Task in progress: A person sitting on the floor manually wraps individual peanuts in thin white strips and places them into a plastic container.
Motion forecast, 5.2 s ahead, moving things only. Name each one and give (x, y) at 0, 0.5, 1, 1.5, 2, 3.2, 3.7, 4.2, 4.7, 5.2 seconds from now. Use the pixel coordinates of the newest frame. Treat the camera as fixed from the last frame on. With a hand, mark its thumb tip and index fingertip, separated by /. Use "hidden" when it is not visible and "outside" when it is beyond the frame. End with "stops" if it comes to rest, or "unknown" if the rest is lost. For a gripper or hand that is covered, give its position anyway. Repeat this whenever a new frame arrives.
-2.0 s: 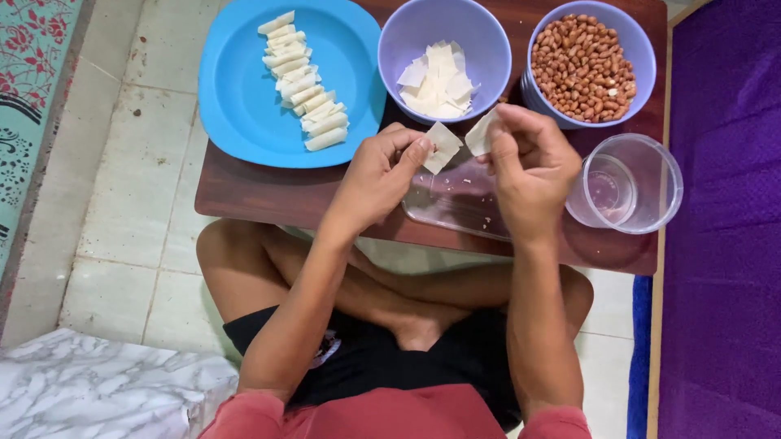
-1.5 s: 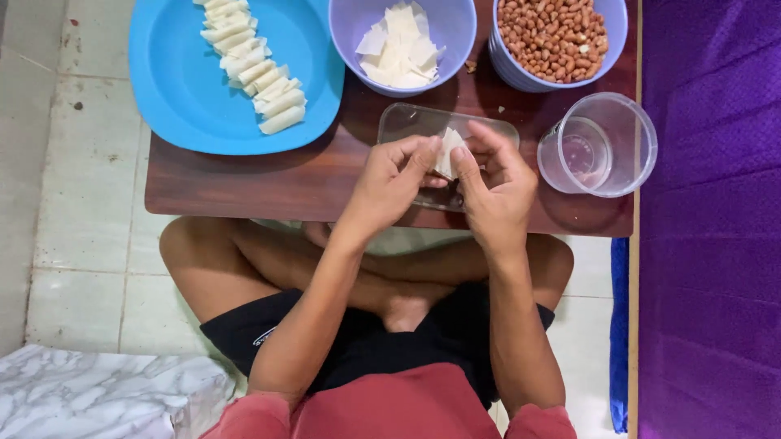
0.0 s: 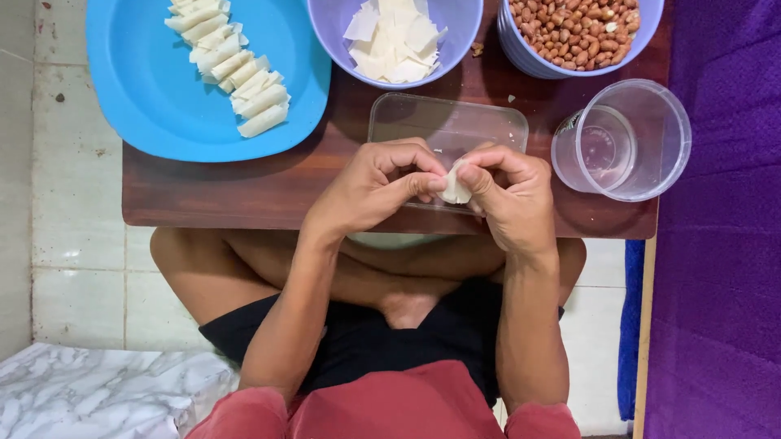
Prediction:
white wrapper piece: (455, 184) (449, 162) (448, 154) (449, 155) (448, 158) (439, 156) (450, 179) (451, 173) (448, 175) (455, 157)
white wrapper piece: (456, 185) (451, 163) (450, 155) (451, 156) (449, 160) hidden (451, 180) (451, 176) (448, 177) (456, 157)
left hand: (445, 183)/(445, 186) (446, 171)/(440, 164) (445, 166)/(438, 155) (441, 155)/(445, 140) (446, 151)/(449, 146) (448, 155)/(443, 154) (455, 154)/(433, 183) (453, 155)/(430, 183) (449, 155)/(427, 187) (451, 140)/(427, 173)
right hand: (462, 166)/(462, 173) (461, 162)/(464, 142) (463, 159)/(470, 143) (463, 154)/(466, 148) (461, 158)/(463, 149) (443, 169)/(444, 161) (464, 158)/(464, 152) (462, 153)/(451, 162) (462, 152)/(449, 176) (455, 162)/(450, 174)

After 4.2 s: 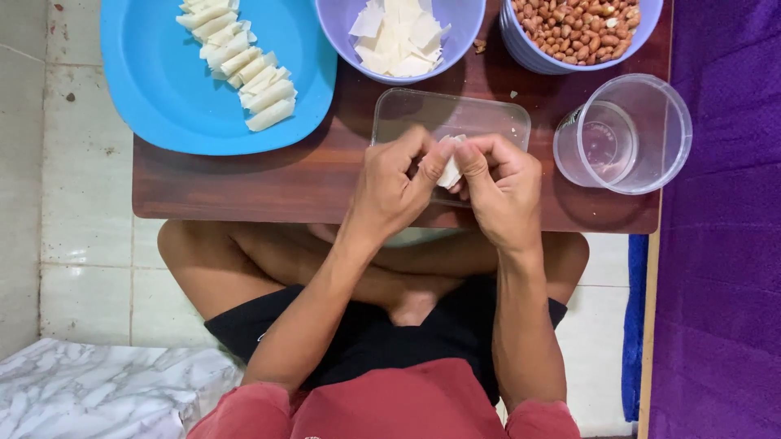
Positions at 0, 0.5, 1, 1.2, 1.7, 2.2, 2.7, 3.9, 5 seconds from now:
white wrapper piece: (450, 165) (448, 166) (454, 149) (453, 152) (450, 163) (449, 171) (453, 168) (450, 149) (448, 147)
white wrapper piece: (450, 167) (447, 167) (454, 150) (453, 154) (450, 166) (450, 173) (457, 171) (452, 151) (443, 108)
left hand: (451, 145)/(430, 174) (448, 144)/(427, 178) (450, 130)/(426, 164) (449, 130)/(428, 167) (454, 137)/(429, 168) (453, 142)/(422, 172) (453, 153)/(431, 173) (437, 136)/(439, 112) (453, 161)/(453, 130)
right hand: (462, 145)/(451, 155) (461, 143)/(449, 168) (455, 154)/(450, 166) (453, 157)/(450, 167) (454, 156)/(453, 158) (461, 151)/(460, 152) (469, 146)/(466, 145) (464, 151)/(465, 144) (458, 145)/(462, 134)

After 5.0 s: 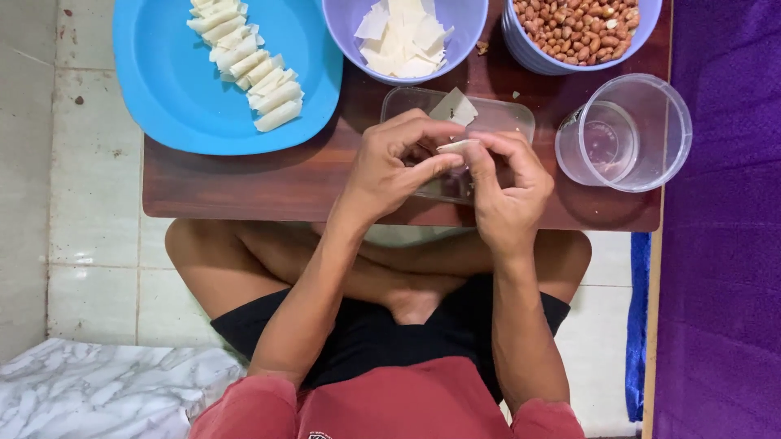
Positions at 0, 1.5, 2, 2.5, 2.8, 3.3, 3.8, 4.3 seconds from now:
blue plastic plate: (228, 48) (228, 48) (228, 48) (228, 48) (228, 48) (228, 48) (228, 48) (237, 84)
white wrapper piece: (456, 148) (457, 165) (441, 138) (423, 180) (413, 180) (341, 162) (262, 134) (237, 147)
left hand: (461, 161)/(462, 131) (456, 163)/(458, 165) (443, 135)/(442, 132) (418, 186)/(412, 192) (417, 182)/(408, 172) (264, 143)/(275, 150) (249, 170)/(251, 145) (270, 185)/(211, 150)
right hand: (467, 145)/(470, 135) (464, 161)/(471, 135) (447, 150)/(451, 113) (424, 188)/(420, 152) (409, 189)/(410, 169) (335, 161)/(336, 161) (267, 144)/(257, 136) (233, 151)/(228, 140)

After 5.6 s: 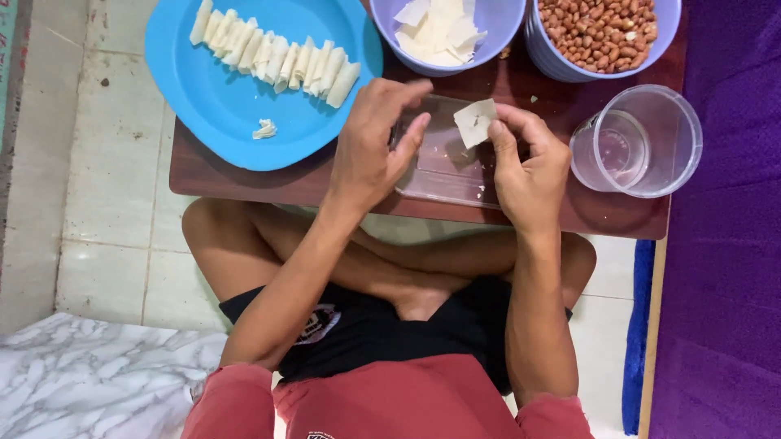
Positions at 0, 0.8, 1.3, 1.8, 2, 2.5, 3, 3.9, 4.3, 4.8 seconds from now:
purple bowl of wrappers: (448, 15) (448, 15) (448, 15) (448, 15) (448, 15) (448, 15) (448, 15) (460, 36) (458, 66) (445, 60)
white wrapper piece: (476, 122) (410, 154) (439, 159) (449, 174) (434, 176) (358, 164) (267, 138) (270, 124) stops
left hand: (430, 115)/(434, 83) (406, 151)/(404, 139) (432, 154)/(438, 148) (457, 180)/(466, 162) (442, 172)/(451, 167) (343, 172)/(354, 142) (210, 126)/(211, 102) (414, 151)/(424, 123) (419, 111)/(433, 63) (446, 94)/(448, 76)
right hand: (492, 122)/(487, 110) (410, 169)/(409, 145) (445, 165)/(430, 147) (459, 173)/(444, 178) (446, 170)/(423, 173) (359, 160)/(352, 166) (259, 143)/(257, 144) (446, 117)/(435, 111) (444, 151)/(440, 130) (436, 161)/(433, 135)

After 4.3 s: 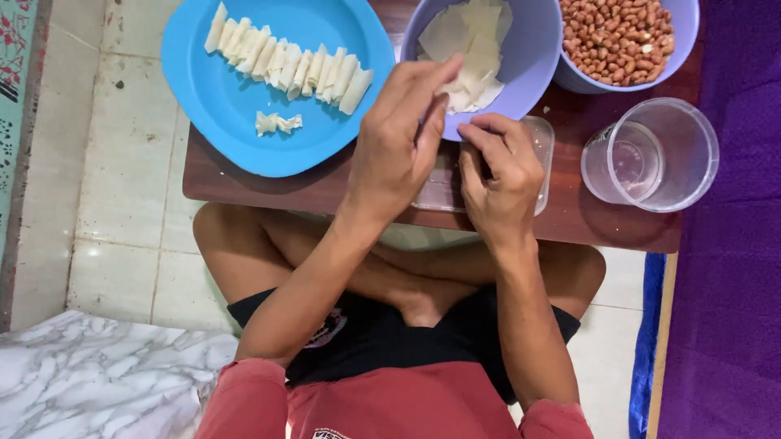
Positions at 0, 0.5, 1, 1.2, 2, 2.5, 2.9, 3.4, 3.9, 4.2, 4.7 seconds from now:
purple bowl of wrappers: (481, 61) (469, 55) (480, 58) (482, 50) (474, 40) stops
white wrapper piece: hidden hidden (463, 33) (473, 52) (486, 150) (487, 157) (482, 159) (478, 164) (487, 194) (471, 171) (481, 163)
left hand: (443, 106)/(460, 57) (469, 90)/(473, 72) (453, 50)/(466, 11) (464, 50)/(472, 33) (471, 157)/(479, 144) (466, 141)/(480, 110) (469, 138)/(487, 121) (472, 145)/(490, 126) (470, 187)/(482, 163) (450, 166)/(458, 142) (463, 157)/(469, 128)
right hand: (465, 148)/(462, 126) (457, 158)/(455, 132) (458, 153)/(453, 128) (466, 144)/(463, 113) (497, 153)/(517, 123) (494, 160)/(497, 164) (498, 155)/(513, 132) (490, 155)/(493, 134) (515, 194)/(516, 179) (495, 179)/(507, 159) (508, 176)/(515, 151)

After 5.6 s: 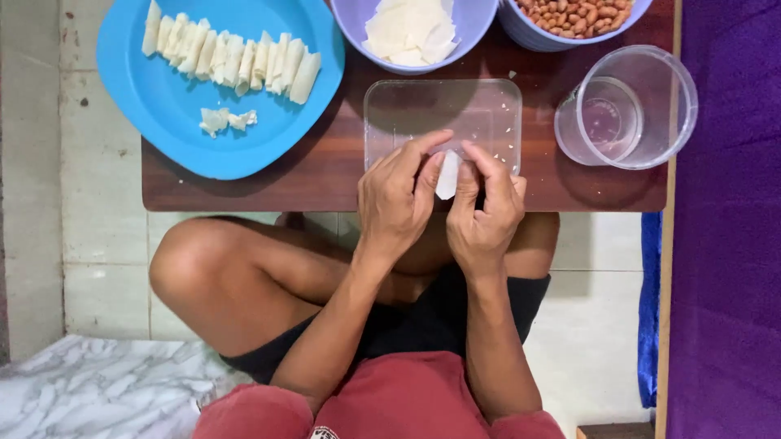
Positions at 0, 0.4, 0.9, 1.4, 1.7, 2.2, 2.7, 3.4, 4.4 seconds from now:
white wrapper piece: (448, 174) (458, 168) (458, 145) (458, 149) (458, 161) (473, 134) (461, 128) (455, 140) (444, 135)
left hand: (438, 155)/(450, 131) (455, 148)/(470, 125) (462, 140)/(469, 102) (457, 137)/(465, 103) (457, 140)/(468, 100) (442, 74)/(422, 16) (390, 112)/(394, 92) (451, 128)/(448, 143) (426, 120)/(444, 105)
right hand: (463, 163)/(463, 142) (473, 150)/(478, 123) (478, 131)/(478, 104) (477, 147)/(496, 112) (473, 151)/(484, 116) (488, 149)/(496, 123) (481, 139)/(481, 108) (468, 140)/(478, 109) (471, 149)/(462, 135)

